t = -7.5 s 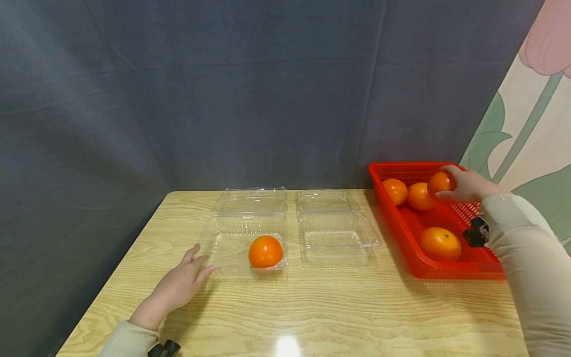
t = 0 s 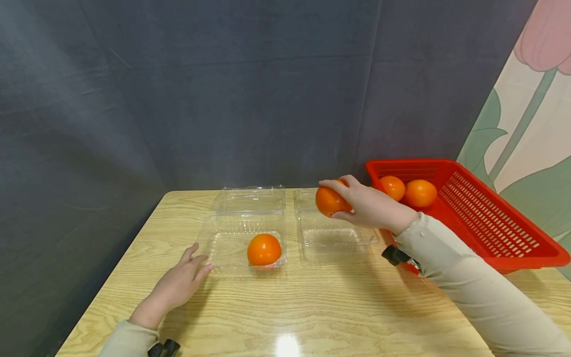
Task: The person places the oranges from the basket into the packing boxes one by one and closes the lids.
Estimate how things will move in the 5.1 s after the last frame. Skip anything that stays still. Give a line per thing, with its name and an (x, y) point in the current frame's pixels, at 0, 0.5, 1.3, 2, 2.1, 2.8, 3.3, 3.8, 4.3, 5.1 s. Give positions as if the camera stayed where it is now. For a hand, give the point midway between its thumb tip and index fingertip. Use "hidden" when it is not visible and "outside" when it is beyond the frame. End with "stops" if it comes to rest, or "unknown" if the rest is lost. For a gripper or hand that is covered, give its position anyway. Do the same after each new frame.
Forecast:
orange: (332, 199) (325, 204) (306, 212) (293, 216) (291, 217) (279, 222) (270, 226) (259, 230) (252, 234) (243, 238)
right hand: (333, 202) (326, 207) (308, 215) (294, 220) (293, 220) (280, 225) (271, 229) (260, 233) (252, 238) (243, 241)

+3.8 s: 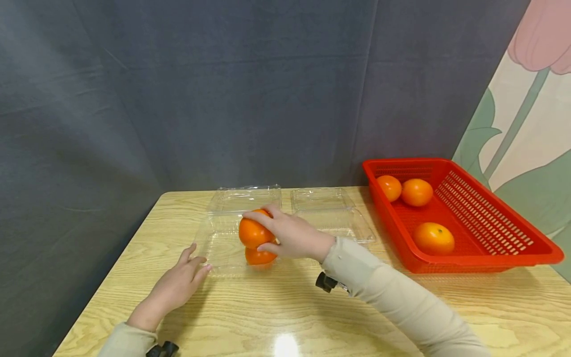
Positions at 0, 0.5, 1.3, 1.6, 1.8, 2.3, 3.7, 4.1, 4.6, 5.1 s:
orange: (256, 230) (249, 234) (240, 239) (236, 240) (234, 242) (231, 246) (228, 251) stops
orange: (260, 255) (260, 255) (260, 255) hidden hidden hidden (268, 236) stops
right hand: (257, 233) (249, 238) (240, 242) (236, 243) (234, 245) (230, 248) stops

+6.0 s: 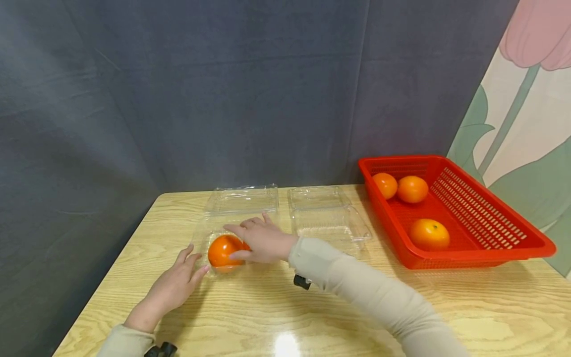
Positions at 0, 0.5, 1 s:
right hand: (233, 242) (262, 227) unknown

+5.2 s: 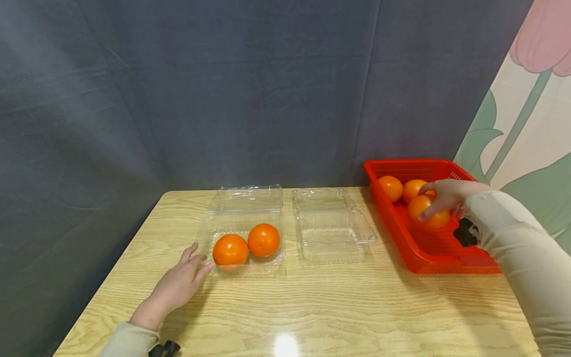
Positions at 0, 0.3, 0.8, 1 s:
yellowish orange: (428, 212) (426, 205) (422, 197) (419, 194)
right hand: (425, 208) (425, 203) (422, 195) (420, 192)

